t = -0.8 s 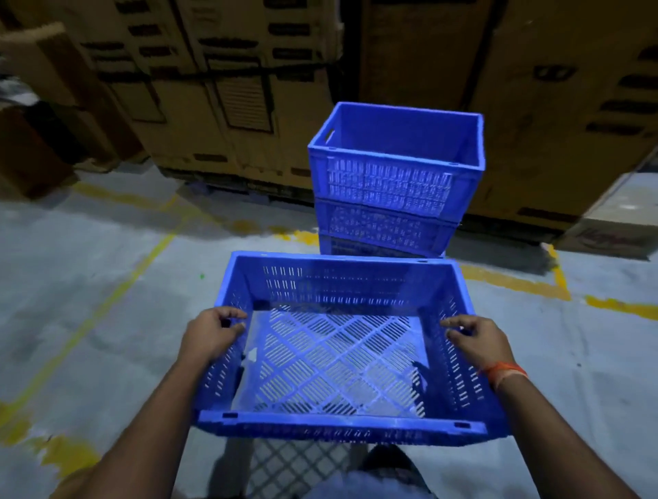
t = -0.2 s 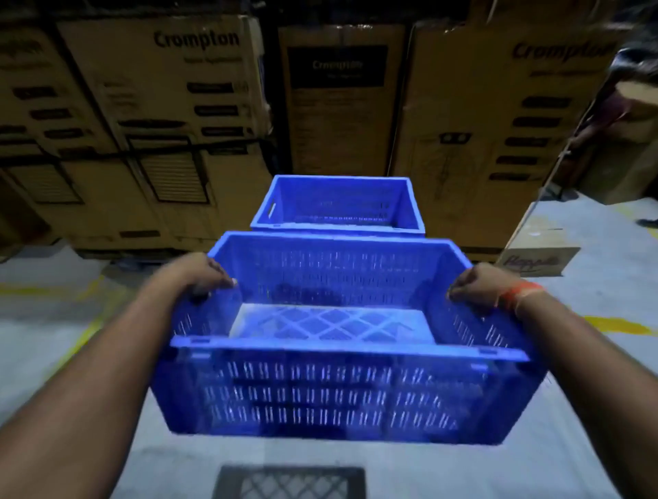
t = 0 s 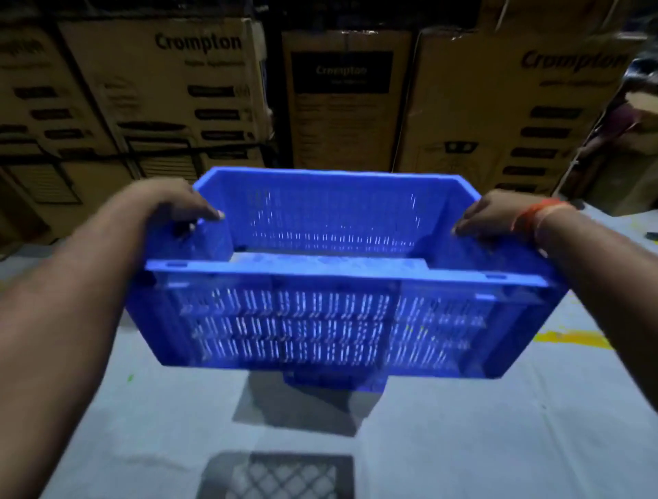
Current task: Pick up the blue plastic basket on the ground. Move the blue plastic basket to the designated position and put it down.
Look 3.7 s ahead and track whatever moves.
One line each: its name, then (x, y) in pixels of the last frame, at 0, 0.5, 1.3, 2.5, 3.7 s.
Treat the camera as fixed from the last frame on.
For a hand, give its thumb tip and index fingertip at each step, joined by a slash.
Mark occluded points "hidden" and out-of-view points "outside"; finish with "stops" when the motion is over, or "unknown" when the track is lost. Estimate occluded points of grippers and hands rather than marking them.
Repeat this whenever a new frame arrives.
blue plastic basket: (341, 271) (331, 195) (339, 184) stops
left hand: (219, 221)/(203, 227) (246, 163)/(240, 167) (271, 163)/(264, 166) stops
right hand: (456, 232)/(468, 240) (417, 164)/(418, 166) (409, 163)/(414, 164) (415, 168)/(413, 167) (415, 168)/(416, 167)

